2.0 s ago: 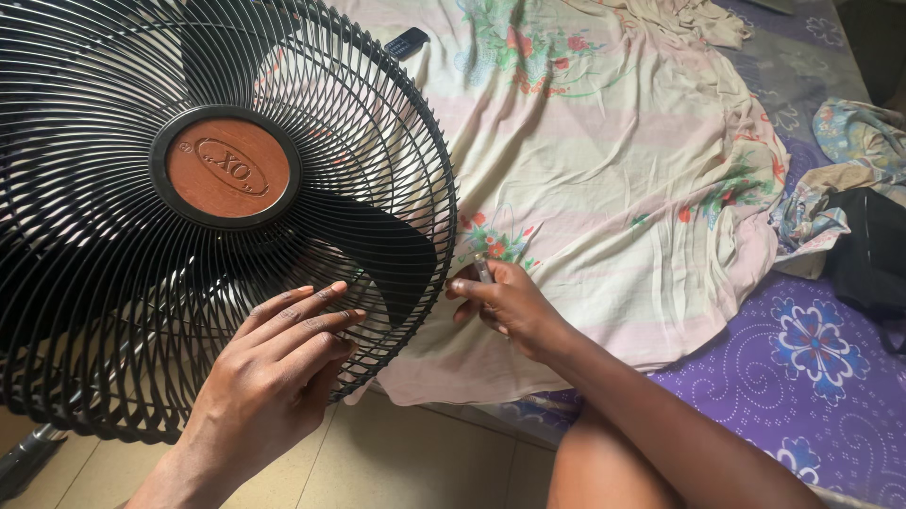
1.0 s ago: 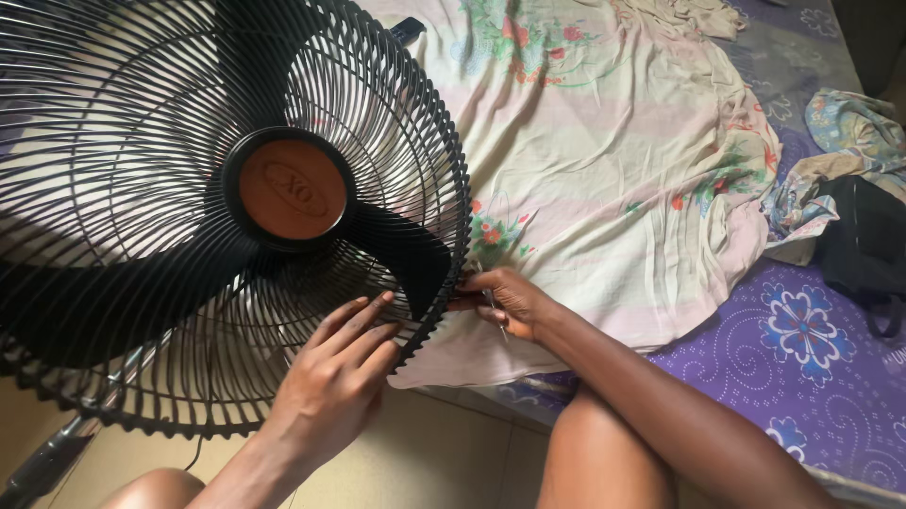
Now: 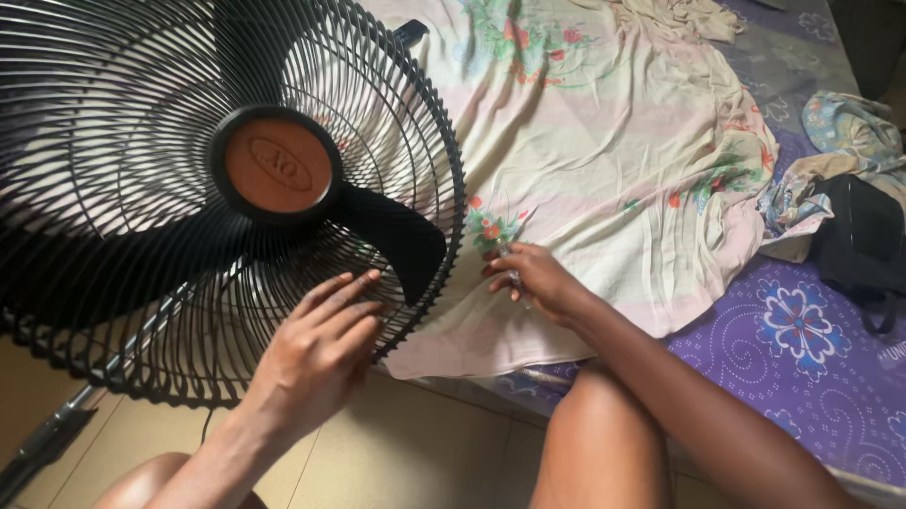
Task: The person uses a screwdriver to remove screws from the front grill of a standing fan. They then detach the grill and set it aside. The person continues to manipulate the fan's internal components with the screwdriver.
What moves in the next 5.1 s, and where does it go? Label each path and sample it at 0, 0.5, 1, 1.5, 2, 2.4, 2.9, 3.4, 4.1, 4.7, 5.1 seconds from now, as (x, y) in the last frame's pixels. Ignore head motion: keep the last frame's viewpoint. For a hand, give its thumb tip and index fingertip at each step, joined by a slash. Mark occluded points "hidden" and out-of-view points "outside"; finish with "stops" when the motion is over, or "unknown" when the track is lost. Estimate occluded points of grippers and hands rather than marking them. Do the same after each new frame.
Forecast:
black standing fan: (262, 177) (212, 155) (217, 157) (222, 152) (238, 154) (238, 154) (239, 157) (240, 158) (231, 155) (224, 151) (224, 150)
small clear-handled screwdriver: (512, 274) (449, 280) (461, 271) (491, 253) (485, 271) (481, 275) stops
left hand: (361, 338)/(376, 321) (327, 294)/(336, 288) (331, 305)/(337, 294) (324, 307)/(338, 301) (339, 319)/(349, 312) (339, 319)/(349, 311) (346, 323)/(354, 313) (349, 320)/(358, 310) (337, 322)/(348, 313) (330, 316)/(344, 310) (331, 316)/(343, 312)
right hand: (498, 264)/(488, 261) (439, 286)/(445, 284) (449, 280)/(455, 283) (460, 259)/(458, 255) (457, 267)/(455, 264) (455, 269)/(447, 270) (458, 272)/(449, 270) (458, 272)/(448, 274) (456, 274)/(445, 268) (452, 267)/(446, 264) (457, 259)/(450, 266)

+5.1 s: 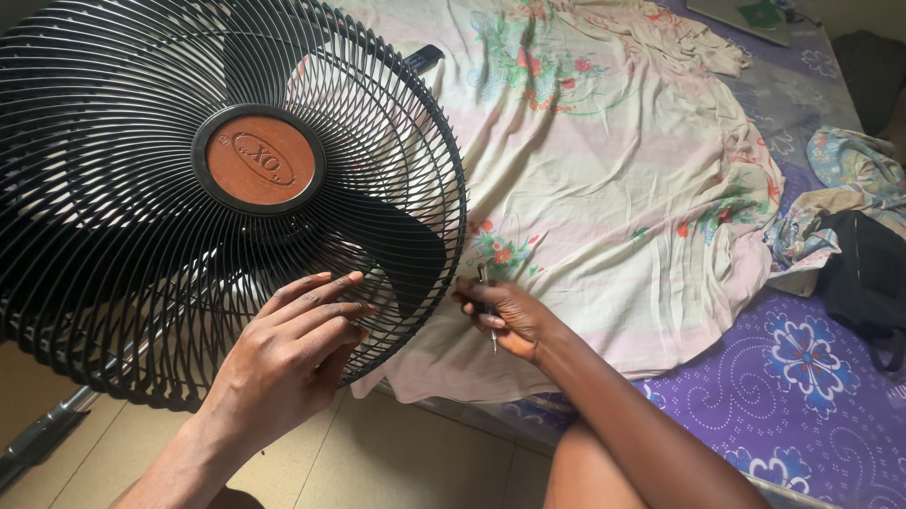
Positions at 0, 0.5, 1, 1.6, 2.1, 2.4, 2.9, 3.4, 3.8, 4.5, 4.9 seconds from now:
small clear-handled screwdriver: (488, 305) (503, 263) (486, 266) (482, 266) (479, 268) (477, 271) (479, 269) (481, 269) (478, 270) (478, 260) (478, 259)
right hand: (468, 283)/(461, 290) (507, 257)/(496, 254) (497, 265)/(488, 252) (490, 265)/(483, 254) (488, 271)/(481, 252) (484, 275)/(480, 254) (486, 272)/(480, 253) (488, 274)/(482, 255) (484, 273)/(481, 255) (465, 275)/(473, 250) (475, 277)/(488, 263)

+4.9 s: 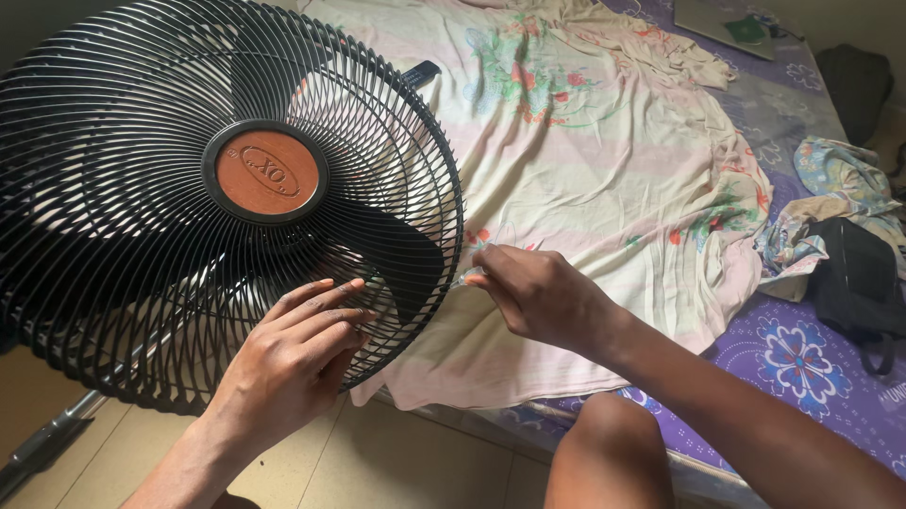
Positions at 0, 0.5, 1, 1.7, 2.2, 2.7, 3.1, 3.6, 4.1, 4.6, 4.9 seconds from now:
black standing fan: (258, 188) (258, 188) (258, 190) (254, 189) (253, 189) (246, 185) (237, 180) (226, 175) (237, 172) stops
left hand: (349, 346)/(362, 339) (349, 346)/(361, 338) (348, 345)/(362, 339) (351, 346)/(361, 339) (353, 340)/(356, 339) (344, 335)/(354, 326) (338, 313)/(345, 298) (310, 282)/(318, 285) (299, 177)/(295, 152) (299, 177)/(293, 147) (294, 173)/(285, 149)
right hand: (471, 283)/(484, 270) (461, 289)/(480, 276) (451, 284)/(469, 268) (453, 286)/(470, 264) (445, 281)/(458, 267) (456, 276)/(453, 268) (423, 256)/(432, 244) (439, 238)/(449, 225) (459, 246)/(459, 233) (444, 246)/(473, 235) (450, 255)/(459, 234)

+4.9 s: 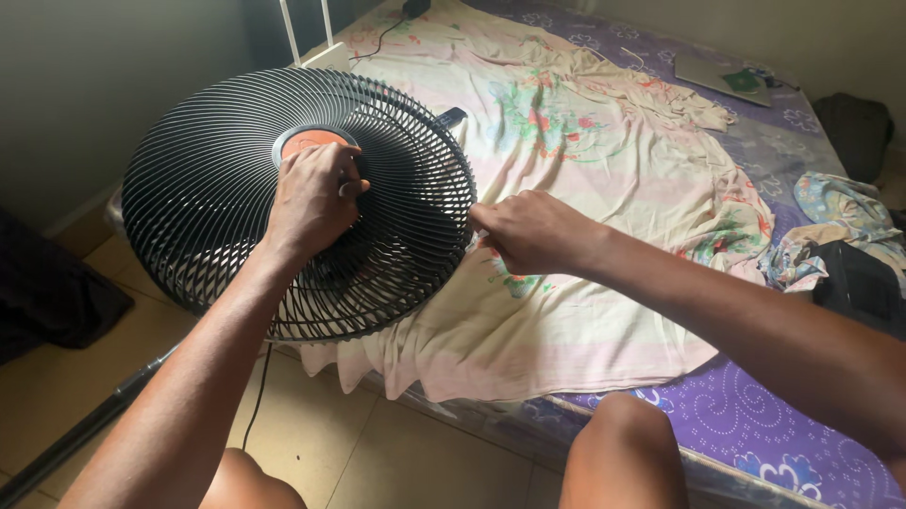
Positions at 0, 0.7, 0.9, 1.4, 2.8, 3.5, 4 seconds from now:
black standing fan: (309, 184) (309, 182) (308, 182) (306, 182) (325, 196) stops
small clear-handled screwdriver: hidden hidden hidden (489, 218) (345, 117) (197, 181) (211, 246)
left hand: (360, 183)/(356, 164) (363, 187)/(358, 167) (360, 184)/(353, 163) (356, 180)/(348, 168) outside outside (129, 307)/(147, 288)
right hand: (482, 246)/(490, 229) (475, 236)/(485, 229) (474, 245)/(481, 232) (491, 222)/(490, 216) (362, 120)/(351, 138) (177, 194)/(204, 208) (227, 275)/(197, 254)

